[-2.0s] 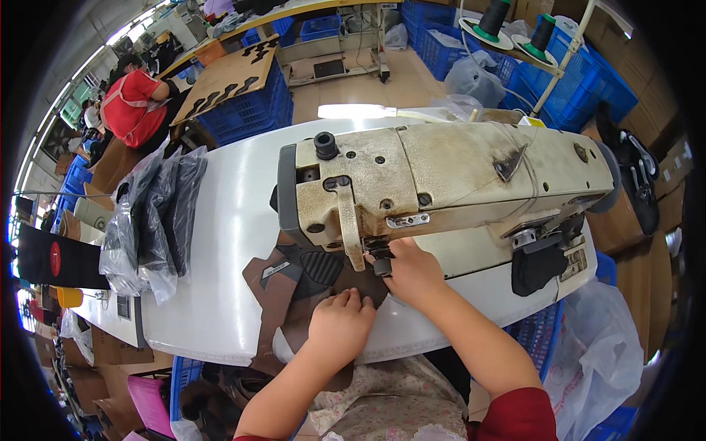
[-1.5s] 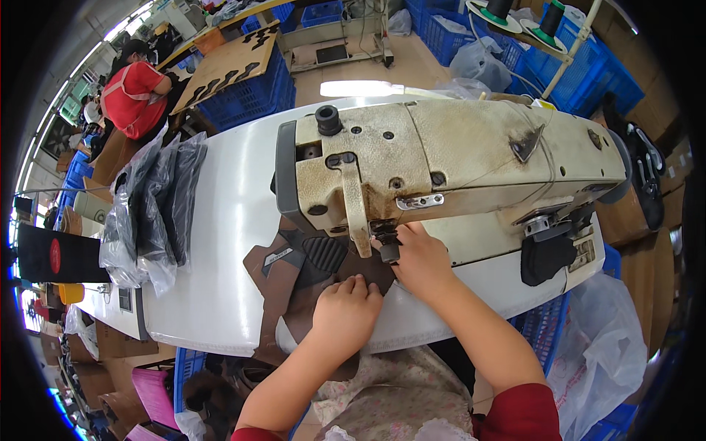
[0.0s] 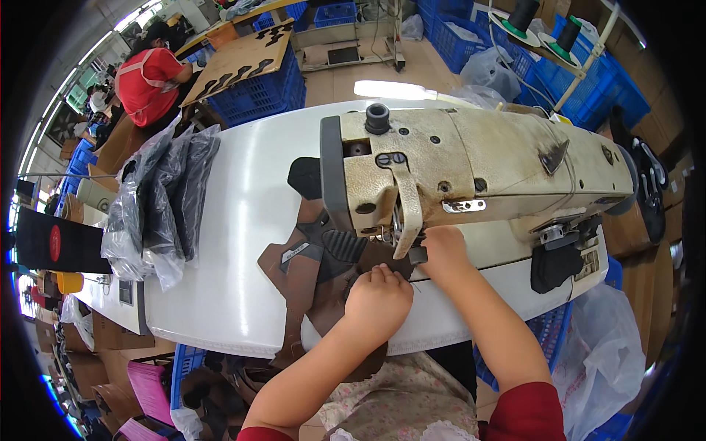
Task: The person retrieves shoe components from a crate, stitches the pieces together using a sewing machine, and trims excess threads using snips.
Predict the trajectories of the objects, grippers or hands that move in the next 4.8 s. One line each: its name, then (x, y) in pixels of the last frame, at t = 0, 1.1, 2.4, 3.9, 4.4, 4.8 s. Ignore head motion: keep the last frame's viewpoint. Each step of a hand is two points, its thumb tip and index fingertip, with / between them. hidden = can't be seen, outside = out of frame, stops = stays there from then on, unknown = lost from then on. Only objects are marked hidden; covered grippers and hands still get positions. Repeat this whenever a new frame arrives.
brown and black shoe upper: (325, 270) (327, 264) (306, 251) (296, 248) (291, 257) (289, 252)
left hand: (394, 293)/(394, 275) (396, 287)/(394, 270) (353, 272)/(365, 250) (339, 283)/(354, 266) stops
right hand: (415, 246)/(415, 246) (414, 243)/(421, 244) (405, 268)/(402, 263) (410, 266)/(398, 257) (409, 262)/(396, 255) (415, 266)/(401, 260)

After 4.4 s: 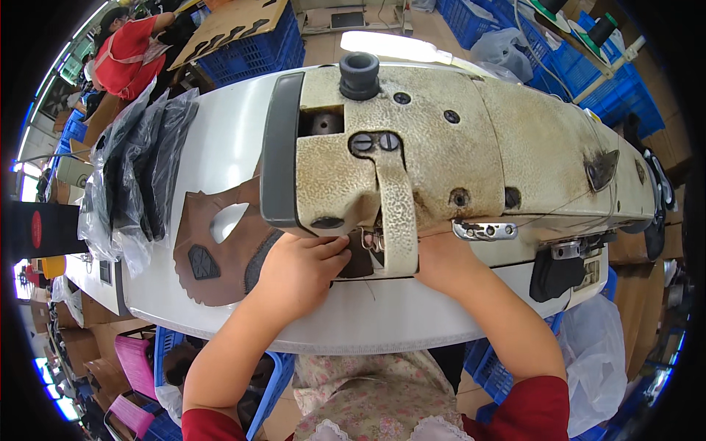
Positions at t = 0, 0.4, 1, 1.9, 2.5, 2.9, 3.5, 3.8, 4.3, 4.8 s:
brown and black shoe upper: (265, 240) (262, 234) (260, 235) (252, 236) (253, 227) (253, 222) (255, 211) (254, 210) (254, 199) (250, 197)
left hand: (325, 273)/(340, 253) (322, 273)/(341, 254) (319, 267)/(350, 252) (317, 270)/(339, 254) (314, 263)/(336, 249) (326, 262)/(341, 249) (322, 256)/(340, 246) (317, 247)/(339, 240) (316, 231)/(340, 223) (317, 233)/(346, 225)
right hand: (398, 251)/(384, 241) (405, 257)/(389, 249) (404, 266)/(390, 250) (405, 269)/(391, 248) (415, 271)/(393, 248) (413, 270)/(396, 256) (413, 264)/(394, 247) (410, 263)/(393, 244) (402, 255)/(404, 248) (401, 255)/(397, 242)

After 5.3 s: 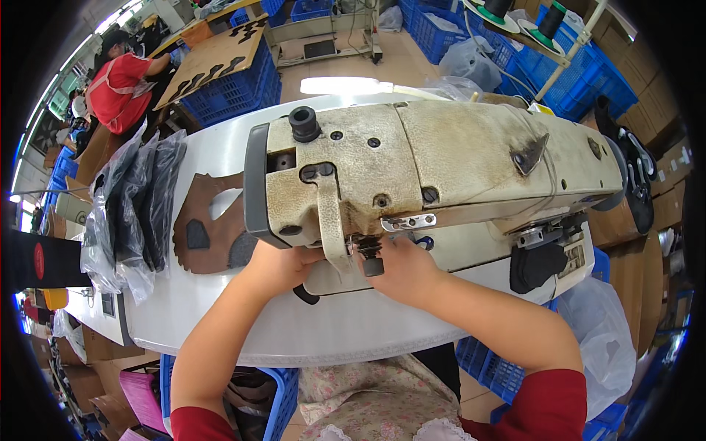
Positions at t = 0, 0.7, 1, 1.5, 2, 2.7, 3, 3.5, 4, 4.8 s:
brown and black shoe upper: (240, 224) (241, 220) (242, 221) (243, 213) (237, 210) (222, 214) (224, 211) (223, 210) (247, 199) (257, 185)
left hand: (308, 261)/(334, 251) (307, 260)/(331, 248) (309, 259)/(329, 246) (311, 249)/(327, 234) (303, 241)/(314, 226) (301, 243)/(314, 221) (303, 241)/(315, 217) (301, 241)/(315, 219) (305, 235)/(320, 218) (306, 235)/(319, 219)
right hand: (379, 265)/(356, 248) (367, 262)/(368, 259) (355, 264)/(370, 257) (361, 268)/(366, 265) (357, 257)/(360, 250) (360, 261)/(364, 264) (364, 259)/(363, 260) (353, 259)/(354, 249) (643, 228)/(645, 220) (645, 181)/(636, 180)

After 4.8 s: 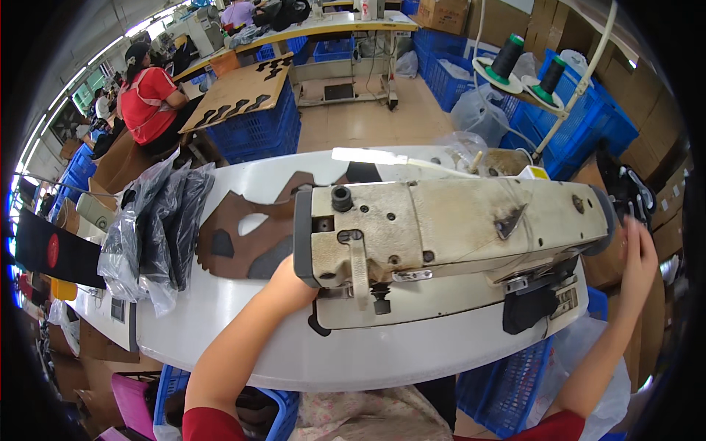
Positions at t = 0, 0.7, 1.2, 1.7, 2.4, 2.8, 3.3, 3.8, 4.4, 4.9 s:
brown and black shoe upper: (282, 226) (278, 212) (281, 211) (281, 211) (275, 206) (274, 125) (106, 254) (230, 432) outside outside
black thread snips: hidden (339, 319) (326, 281) (332, 278) (351, 359) (353, 355) (330, 395) outside outside outside
left hand: (323, 275)/(336, 262) (304, 242)/(317, 222) (303, 244)/(318, 223) (307, 243)/(316, 225) (314, 243)/(321, 224) (272, 126)/(272, 127) (61, 202)/(69, 159) (178, 426)/(189, 408) outside/(237, 432) outside/(243, 430)
right hand: (632, 224)/(625, 223) (330, 293)/(312, 306) (343, 261)/(316, 260) (344, 256)/(320, 254) (351, 339)/(325, 355) (355, 335)/(328, 350) (330, 388)/(307, 388) outside outside outside

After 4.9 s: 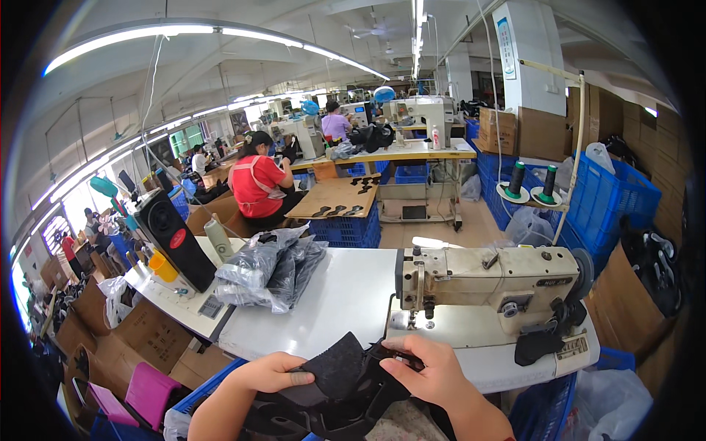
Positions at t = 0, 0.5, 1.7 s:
brown and black shoe upper: (334, 391) (337, 396) (280, 323)
black thread snips: (402, 357) (400, 367) (315, 409)
left hand: (311, 379)/(320, 377) (313, 382)/(319, 379) (253, 268)/(266, 261)
right hand: (382, 365)/(387, 345) (391, 372)/(398, 353) (321, 414)/(313, 400)

